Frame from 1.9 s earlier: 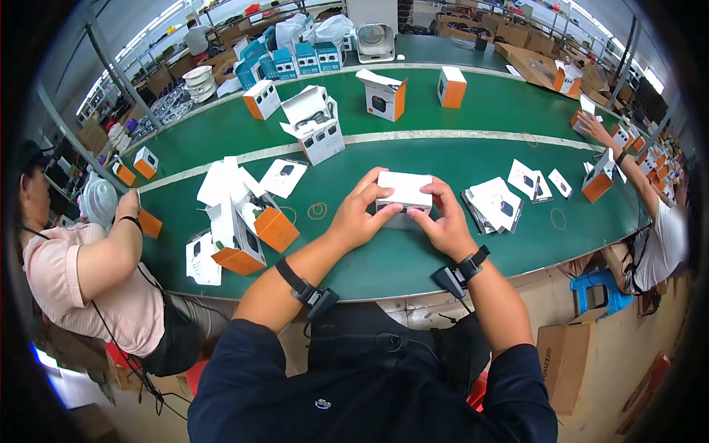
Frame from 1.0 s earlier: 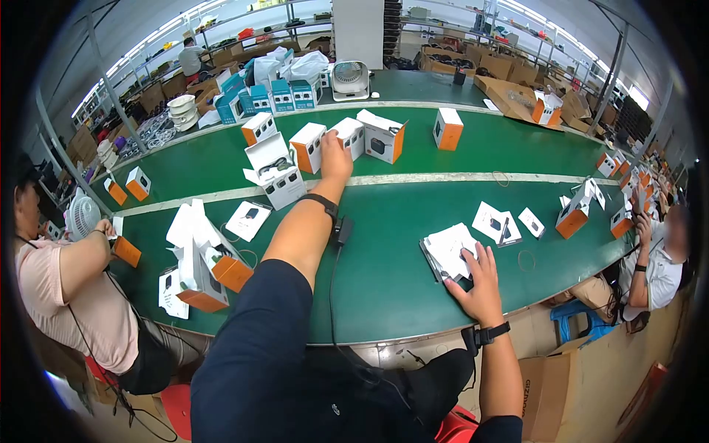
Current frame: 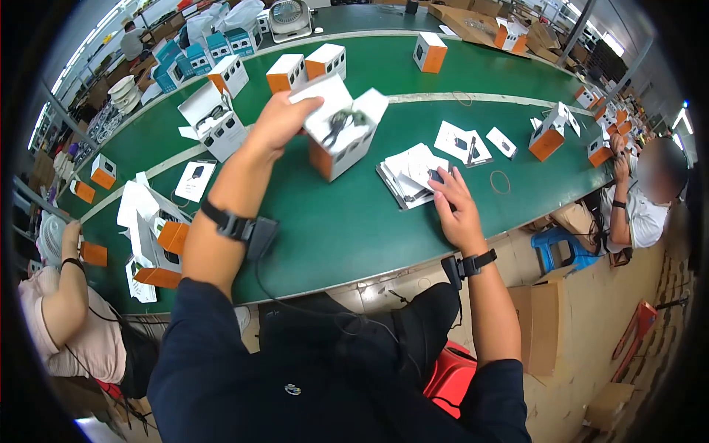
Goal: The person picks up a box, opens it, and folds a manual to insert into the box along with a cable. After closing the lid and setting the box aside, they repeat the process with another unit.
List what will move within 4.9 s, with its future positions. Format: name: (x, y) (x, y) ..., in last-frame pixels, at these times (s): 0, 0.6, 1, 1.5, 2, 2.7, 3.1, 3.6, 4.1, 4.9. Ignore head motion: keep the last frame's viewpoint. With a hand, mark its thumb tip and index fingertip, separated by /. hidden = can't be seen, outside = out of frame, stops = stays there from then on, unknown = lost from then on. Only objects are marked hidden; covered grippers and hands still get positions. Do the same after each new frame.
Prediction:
white and orange product box: (341, 135) (304, 180) (304, 180) (304, 180) (304, 180) (310, 171) (318, 170) stops
white paper manual: (419, 169) (416, 192) (408, 229) (376, 279) (367, 275) (409, 214) (375, 141) (320, 129) (317, 138) (315, 152)
left hand: (320, 100)/(322, 99) (223, 164)/(218, 138) (337, 254)/(333, 216) (344, 269)/(367, 264) (333, 260)/(353, 254) (273, 162)/(265, 140) (298, 170)/(303, 154) (298, 175)/(298, 163) stops
right hand: (436, 197)/(430, 183) (430, 221)/(428, 200) (438, 225)/(434, 220) (406, 270)/(394, 260) (373, 273)/(374, 269) (415, 219)/(415, 205) (376, 152)/(379, 128) (318, 131)/(322, 120) (315, 136)/(317, 124) (318, 152)/(316, 151)

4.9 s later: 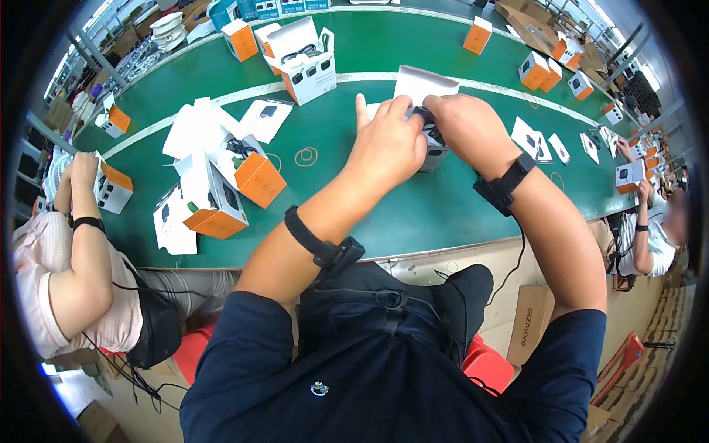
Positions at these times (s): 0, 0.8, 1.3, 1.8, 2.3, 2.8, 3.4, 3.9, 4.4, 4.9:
white and orange product box: (430, 135) (426, 136) (426, 135) (427, 135) (422, 132) (438, 141) (447, 126) (396, 43) (479, 56) (479, 56)
white paper manual: hidden hidden hidden hidden hidden (506, 157) (506, 157) (503, 157) (473, 179) (433, 176)
left hand: (413, 135)/(417, 123) (413, 135)/(414, 121) (416, 127)/(415, 101) (413, 132)/(414, 115) (370, 97)/(370, 77) (412, 139)/(421, 124) (410, 133)/(417, 107) (381, 48)/(386, 29) (475, 154)/(464, 154) (411, 165)/(438, 165)
right hand: (442, 116)/(437, 114) (437, 114)/(427, 108) (433, 116)/(426, 111) (436, 121)/(429, 110) (474, 127)/(466, 110) (443, 151)/(437, 123) (474, 162)/(479, 132) (508, 197)/(506, 181) (495, 172)/(491, 163) (462, 160)/(448, 156)

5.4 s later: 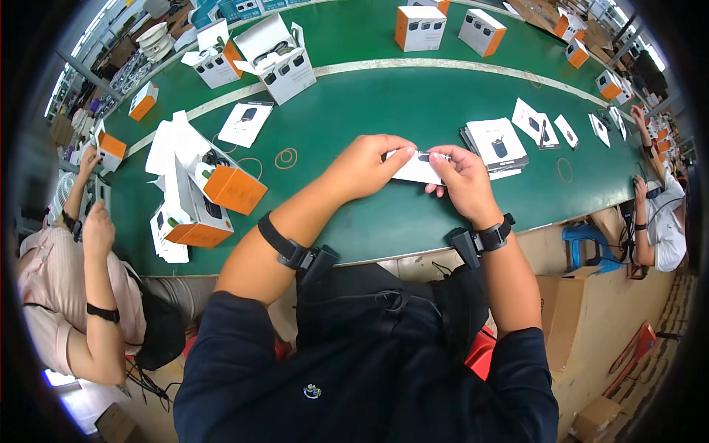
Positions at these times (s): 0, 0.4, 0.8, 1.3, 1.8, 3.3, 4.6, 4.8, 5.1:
white and orange product box: (216, 61) (216, 61) (216, 61) (216, 61) (293, 12) (394, 162) (392, 152) stops
white paper manual: (419, 167) (417, 179) (448, 219) (450, 188) (452, 187) (427, 104) (390, 125) (388, 131) (387, 134)
left hand: (406, 152)/(413, 149) (419, 166)/(415, 164) (445, 210)/(423, 207) (404, 68)/(383, 44) (329, 20)/(303, 16) (382, 153)/(383, 132) (375, 169)/(376, 149) (371, 169)/(375, 150) unknown
right hand: (432, 156)/(425, 157) (425, 168)/(420, 167) (471, 203)/(465, 204) (462, 189)/(466, 180) (465, 189)/(463, 183) (440, 106)/(439, 87) (395, 122)/(389, 110) (397, 124)/(394, 117) (399, 132)/(397, 127)

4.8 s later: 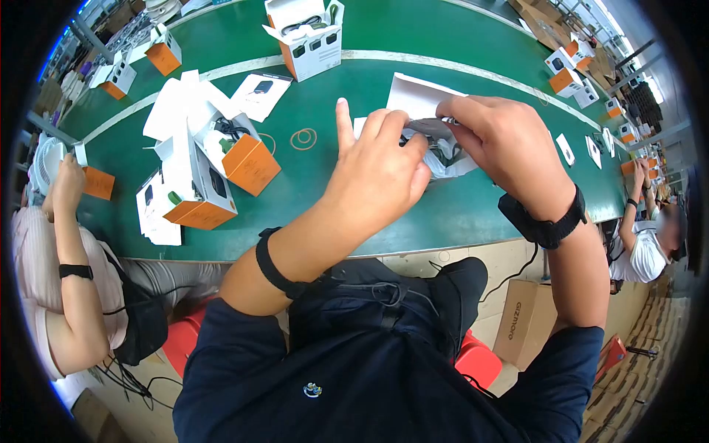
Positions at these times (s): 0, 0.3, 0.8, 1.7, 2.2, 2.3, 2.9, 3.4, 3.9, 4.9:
white and orange product box: (439, 148) (434, 149) (428, 147) (409, 154) (412, 154) (438, 136) (438, 0) (565, 82) stops
white and orange product box: (162, 52) (162, 52) (162, 52) (162, 52) (162, 52) (162, 52) (162, 52) outside (374, 9) (475, 130)
white paper manual: (432, 128) (425, 130) (416, 127) hidden hidden hidden hidden hidden hidden hidden
right hand: (456, 125)/(454, 117) (449, 132)/(448, 127) (441, 139)/(424, 117) (426, 173)/(421, 138) (430, 191)/(426, 161) (452, 180)/(458, 142) (491, 177)/(497, 160) (494, 181)/(497, 163) (496, 177)/(498, 168) (487, 171)/(491, 159)

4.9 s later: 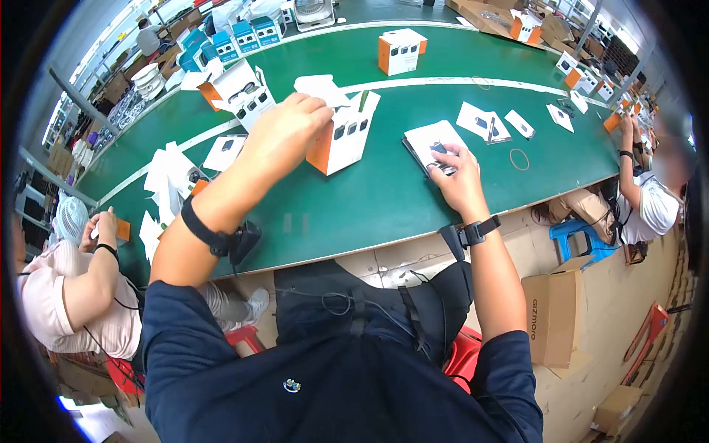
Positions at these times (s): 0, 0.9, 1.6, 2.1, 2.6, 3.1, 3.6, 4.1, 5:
white and orange product box: (340, 133) (316, 150) (316, 150) (316, 150) (316, 150) (316, 150) (316, 150) (316, 150) (329, 145)
white paper manual: (436, 145) (448, 128) (400, 194) (383, 215) (370, 238) (372, 238) (366, 259) (346, 275) (320, 111)
left hand: (314, 127)/(326, 117) (288, 195)/(298, 179) (383, 209)/(374, 180) (362, 211)/(367, 210) (343, 226)/(365, 226) (360, 222)/(368, 215) (342, 256)/(334, 248) (339, 279)/(327, 274) (309, 159)/(309, 141)
right hand: (431, 169)/(434, 157) (455, 141)/(454, 136) (435, 181)/(411, 177) (396, 209)/(387, 201) (412, 213)/(374, 211) (382, 232)/(373, 233) (394, 252)/(390, 253) (382, 264)/(382, 265) (327, 106)/(325, 97)

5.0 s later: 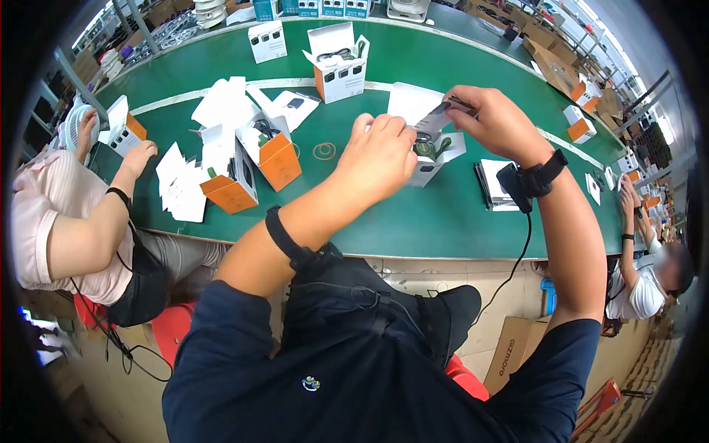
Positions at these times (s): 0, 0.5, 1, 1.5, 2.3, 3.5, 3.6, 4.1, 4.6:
white and orange product box: (427, 148) (427, 149) (426, 147) (425, 145) (430, 115) (417, 168) (415, 169) (441, 175) (567, 215)
white paper manual: (440, 115) (428, 119) (419, 127) (422, 128) hidden hidden hidden hidden hidden
left hand: (406, 154)/(409, 137) (403, 153)/(408, 142) (402, 154)/(413, 139) (406, 159)/(415, 146) (428, 150)/(425, 151) (417, 165)/(424, 150) (413, 171)/(426, 156) (382, 136)/(386, 106) (398, 166)/(399, 149)
right hand: (452, 114)/(448, 104) (442, 122)/(446, 118) (430, 126)/(431, 119) (431, 134)/(430, 126) (429, 149)/(418, 125) (436, 164)/(438, 150) (433, 169)/(433, 163) (454, 197)/(461, 177) (577, 225)/(589, 222)

